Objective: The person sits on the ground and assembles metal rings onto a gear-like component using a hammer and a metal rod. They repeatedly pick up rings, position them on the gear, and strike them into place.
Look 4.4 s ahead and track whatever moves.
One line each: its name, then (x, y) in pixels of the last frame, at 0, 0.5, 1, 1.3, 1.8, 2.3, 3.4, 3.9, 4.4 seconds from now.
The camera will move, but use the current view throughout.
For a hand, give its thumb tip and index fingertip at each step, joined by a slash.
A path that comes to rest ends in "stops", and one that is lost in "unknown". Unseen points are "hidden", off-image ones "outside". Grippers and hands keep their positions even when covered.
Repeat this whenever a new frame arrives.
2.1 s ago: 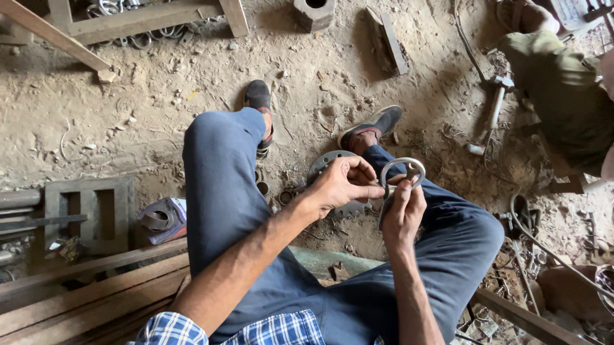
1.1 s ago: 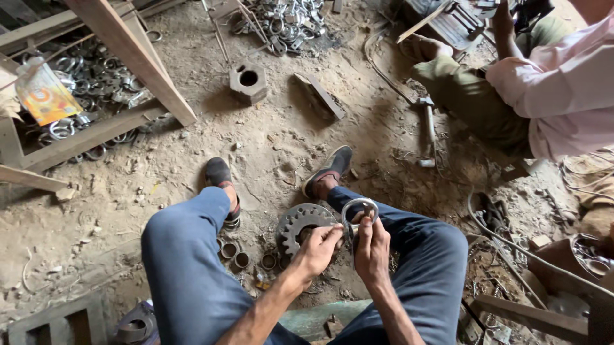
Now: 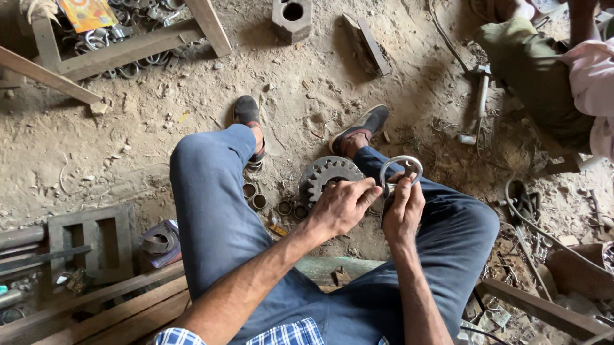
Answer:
silver open ring clamp: (401, 172) (402, 170) (408, 170) (416, 172) (410, 170) (404, 176) (401, 179) (402, 182) (412, 178)
small open-ended wrench: (408, 172) (409, 171) (417, 171) (424, 173) (420, 170) (414, 177) hidden hidden (423, 179)
left hand: (381, 191)/(370, 194) (383, 188)/(372, 190) (377, 185)/(369, 189) (376, 175)/(366, 189) (383, 181)/(373, 201) (383, 191)/(375, 192) (374, 183)/(370, 208) (377, 184)/(374, 197) (387, 195)/(378, 193)
right hand: (408, 180)/(394, 181) (409, 177)/(394, 179) (415, 178)/(398, 179) (424, 180)/(406, 182) (416, 177)/(402, 179) (413, 183)/(399, 185) (412, 182)/(398, 184) (410, 182)/(399, 184) (421, 181)/(406, 181)

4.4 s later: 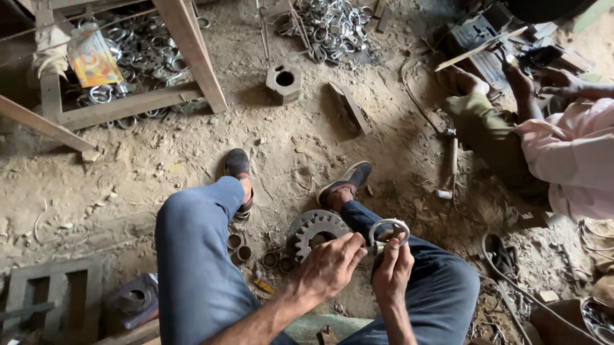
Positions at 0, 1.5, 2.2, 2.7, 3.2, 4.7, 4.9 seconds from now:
silver open ring clamp: (389, 234) (389, 231) (389, 229) (389, 234) (394, 231) (393, 229) (363, 232)
left hand: (367, 252)/(358, 249) (364, 249)/(358, 253) (369, 248)/(359, 247) (360, 234)/(354, 263) (366, 249)/(354, 257) (368, 249)/(364, 248) (360, 247)/(361, 233)
right hand: (397, 238)/(383, 236) (395, 235)/(382, 233) (395, 234)/(381, 233) (395, 239)/(383, 235) (401, 235)/(386, 233) (402, 234)/(387, 229) (370, 239)/(366, 231)

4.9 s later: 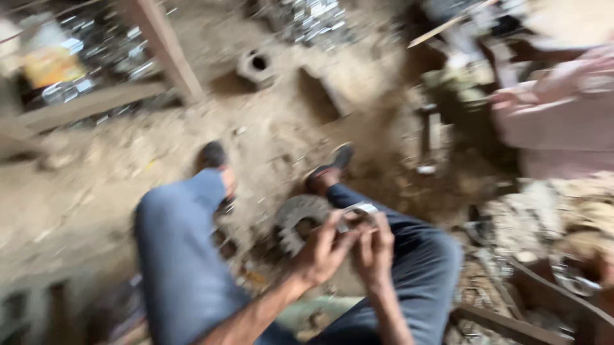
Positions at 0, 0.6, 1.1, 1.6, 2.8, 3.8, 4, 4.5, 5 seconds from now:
silver open ring clamp: (357, 217) (339, 201) (342, 201) (349, 194) hidden (232, 118) stops
flat metal bracket with round bushing end: (369, 232) (351, 223) (355, 226) (358, 222) (353, 235) (394, 220) stops
small open-ended wrench: (390, 214) (377, 220) (388, 223) (391, 218) (376, 225) (424, 220) stops
left hand: (353, 232)/(353, 217) (343, 219)/(340, 215) (343, 216)/(343, 217) (343, 210)/(342, 210) (352, 223)/(359, 218) (326, 217)/(326, 210) (325, 216)/(326, 208) (324, 216)/(321, 210) (328, 221)/(324, 207)
right hand: (364, 223)/(360, 215) (355, 225)/(354, 230) (360, 223)/(359, 227) (365, 221)/(365, 224) (364, 225)/(359, 224) (408, 217)/(402, 209) stops

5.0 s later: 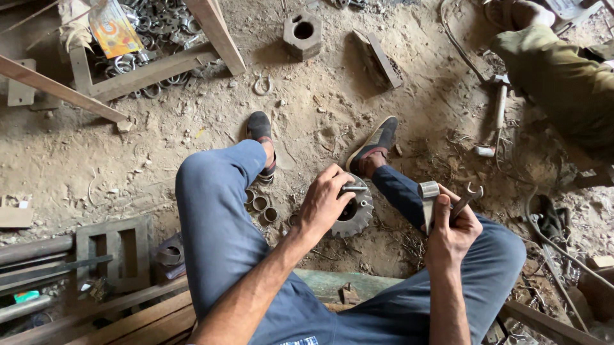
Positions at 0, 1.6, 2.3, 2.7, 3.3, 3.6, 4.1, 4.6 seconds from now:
silver open ring clamp: (263, 85) (259, 73) (317, 128) (306, 198) (283, 164) (306, 187) (307, 186) (332, 220)
flat metal bracket with round bushing end: (429, 198) hidden (420, 195) (413, 213) (410, 210) (414, 201) (421, 199) (420, 197)
small open-ended wrench: (464, 201) hidden (447, 192) (440, 210) (436, 207) (434, 206) (437, 199) (441, 199)
left hand: (355, 195)/(352, 181) (258, 86)/(257, 82) (313, 126)/(314, 124) (306, 189)/(305, 189) (294, 175)/(290, 178) (311, 186)/(304, 186) (314, 203)/(313, 179) (339, 243)/(343, 242)

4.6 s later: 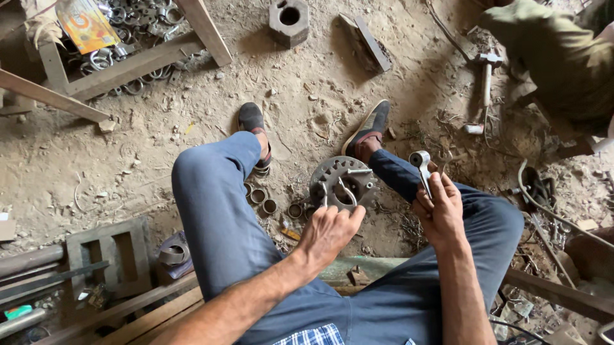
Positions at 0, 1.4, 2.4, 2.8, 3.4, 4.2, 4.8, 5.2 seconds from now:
silver open ring clamp: (338, 196) (342, 204) (342, 204) (342, 204) (342, 204) (322, 186) (338, 194) (337, 196)
flat metal bracket with round bushing end: (422, 168) (379, 177) (321, 151) (303, 171) (314, 181) (301, 172) (327, 183) (320, 178)
small open-ended wrench: (442, 168) (443, 186) hidden hidden hidden hidden hidden hidden
left hand: (346, 218)/(350, 216) (364, 174)/(368, 165) (329, 159)/(330, 154) (326, 177)/(312, 166) (335, 197)/(309, 170) (316, 177)/(307, 170) (333, 186)/(324, 181) (338, 183)/(325, 175)
right hand: (435, 176)/(425, 163) (446, 204)/(433, 199) outside (451, 260)/(457, 245) (388, 183)/(389, 174) (412, 168)/(408, 159) (374, 172)/(377, 166) (375, 177)/(379, 169)

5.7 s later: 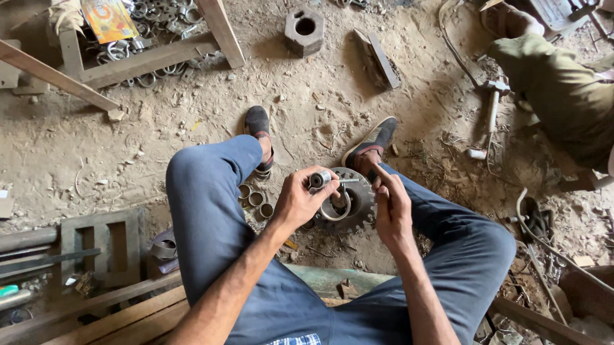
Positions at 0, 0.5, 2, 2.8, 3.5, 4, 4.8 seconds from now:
flat metal bracket with round bushing end: (319, 180) (328, 185) (332, 190) (333, 193) (332, 191) (307, 174) (312, 175)
long silver bolt: (347, 180) (355, 186) (358, 193) (355, 196) (353, 193) (371, 185) (361, 192)
left hand: (338, 185)/(337, 181) (345, 189)/(339, 184) (347, 194)/(343, 188) (348, 194)/(344, 190) (347, 194)/(344, 184) (325, 173)/(323, 169) (327, 176)/(324, 174)
right hand: (379, 188)/(375, 166) (370, 192)/(370, 178) (389, 203)/(376, 183) (393, 203)/(381, 183) (364, 199)/(367, 185) (383, 193)/(385, 185) (370, 204)/(370, 192)

